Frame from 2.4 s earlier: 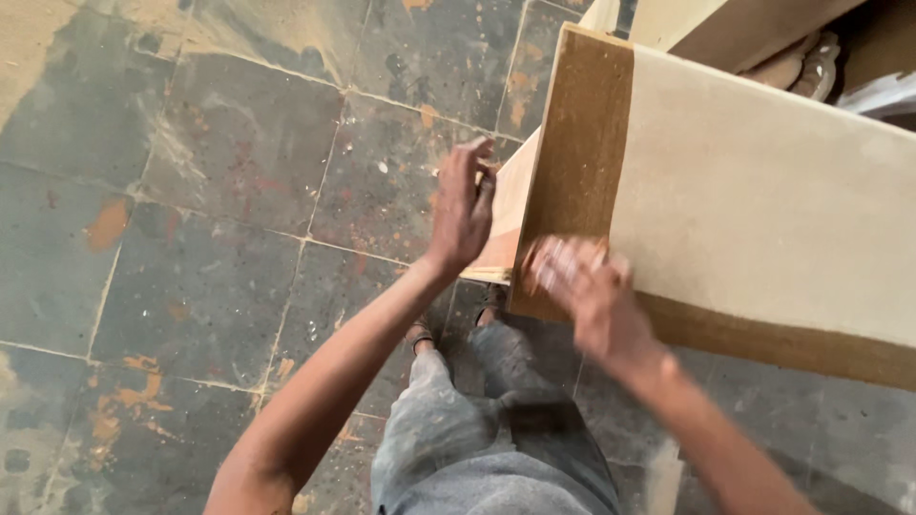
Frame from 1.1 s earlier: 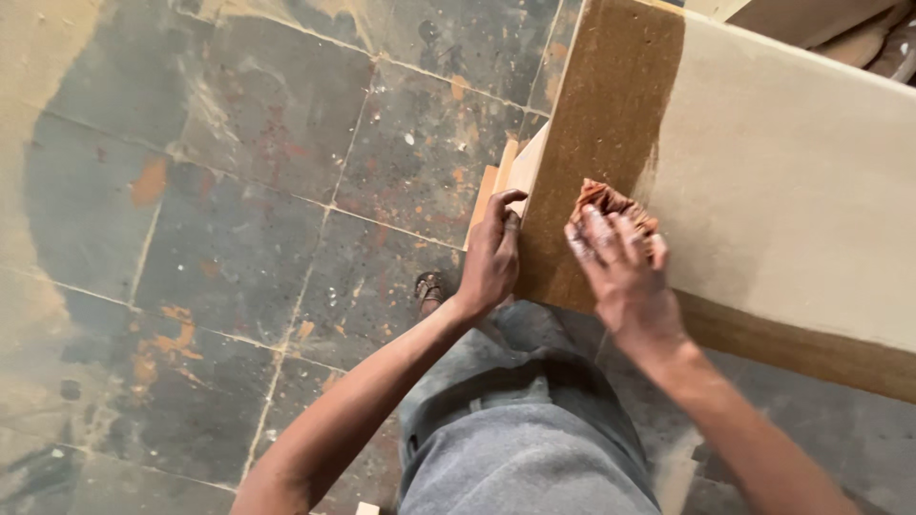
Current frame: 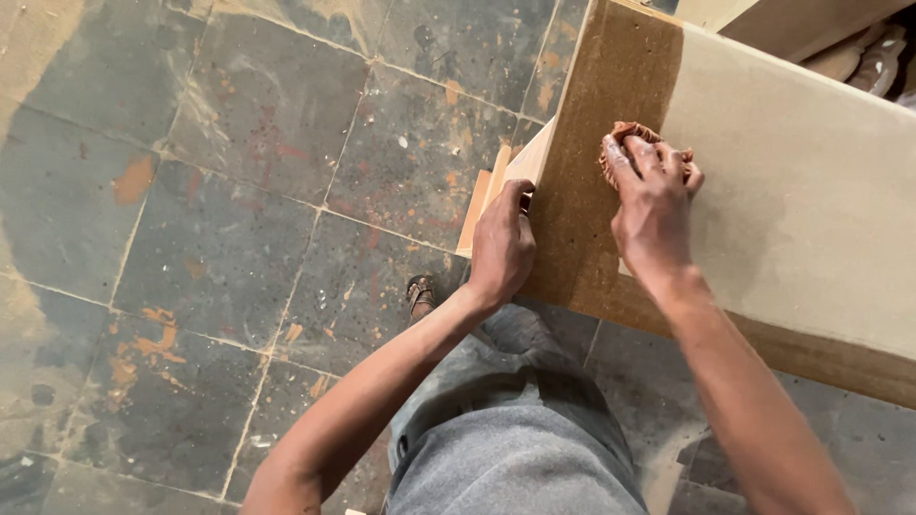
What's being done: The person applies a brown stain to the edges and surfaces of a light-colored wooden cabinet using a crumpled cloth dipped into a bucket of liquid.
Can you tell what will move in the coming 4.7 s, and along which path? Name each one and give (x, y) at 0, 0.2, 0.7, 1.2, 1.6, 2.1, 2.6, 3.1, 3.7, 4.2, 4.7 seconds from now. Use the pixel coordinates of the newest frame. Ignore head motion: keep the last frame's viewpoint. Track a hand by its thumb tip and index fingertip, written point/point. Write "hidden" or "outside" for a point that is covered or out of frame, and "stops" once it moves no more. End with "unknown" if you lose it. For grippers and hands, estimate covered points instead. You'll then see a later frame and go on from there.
crumpled brown striped cloth: (637, 150) (636, 146) (657, 121) (698, 95) (681, 19) (685, 5) (678, 37) (653, 95) (636, 259) (798, 326) outside
left hand: (520, 211)/(527, 186) (517, 212)/(525, 186) (562, 175)/(563, 134) (576, 178)/(575, 122) (579, 175)/(579, 125) (570, 171)/(567, 120) (573, 166)/(565, 117) (548, 170)/(547, 116) (550, 166)/(549, 130) (809, 197)/(850, 155) outside
right hand: (642, 185)/(611, 144) (641, 193)/(607, 148) (654, 159)/(625, 129) (696, 127)/(667, 104) (685, 52)/(668, 3) (683, 22)/(667, 7) (707, 68)/(677, 34) (675, 136)/(633, 89) (634, 299)/(600, 263) (787, 346)/(792, 305) outside

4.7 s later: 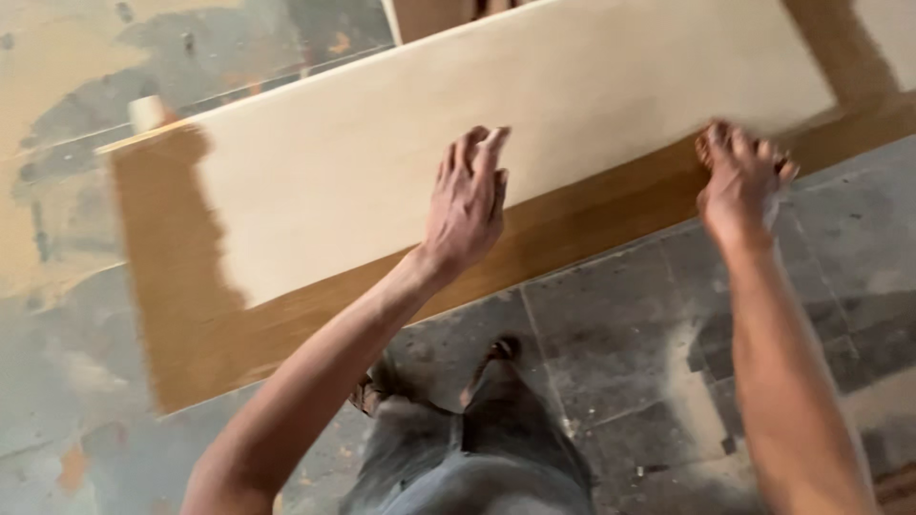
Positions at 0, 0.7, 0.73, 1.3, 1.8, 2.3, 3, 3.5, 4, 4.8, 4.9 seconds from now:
crumpled brown striped cloth: (730, 149) outside outside outside outside outside outside outside outside outside outside
left hand: (498, 171)/(501, 129) (720, 49)/(762, 5) (724, 45)/outside (810, 61)/(888, 28) (816, 54)/(864, 23) (811, 37)/outside outside outside outside outside outside
right hand: (716, 187)/(714, 133) outside outside outside outside outside outside outside outside outside outside

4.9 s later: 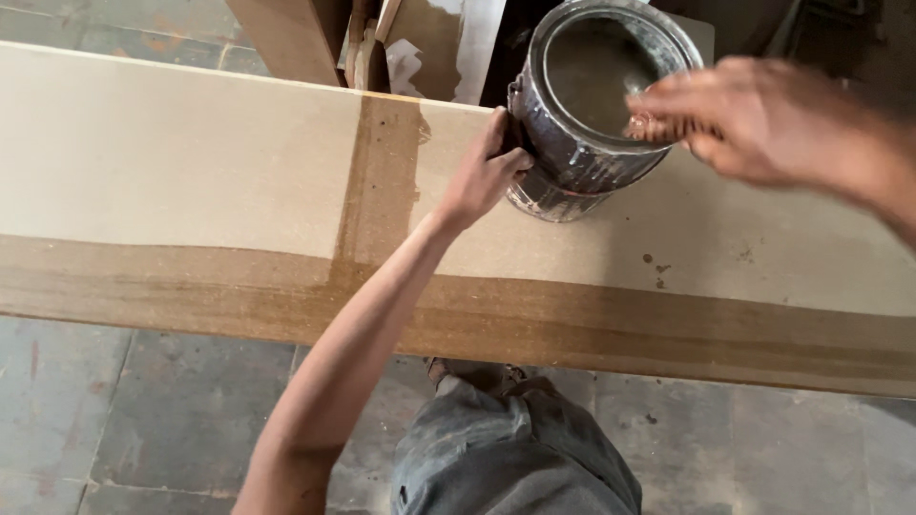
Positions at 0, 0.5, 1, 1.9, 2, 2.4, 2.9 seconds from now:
crumpled brown striped cloth: (658, 123) (670, 280) (490, 279) outside outside (716, 315) (417, 294)
dark metal paint bucket: (597, 109) (613, 238) stops
left hand: (527, 155)/(524, 124) (499, 173)/(494, 178) (440, 242)/(437, 231) (286, 294)/(280, 282) (276, 317)/(264, 313) (247, 358)/(228, 356) (322, 374)/(299, 369)
right hand: (695, 144)/(652, 113) (670, 295)/(675, 249) (502, 307)/(474, 271) outside outside (746, 333)/(709, 320) (452, 281)/(402, 310)

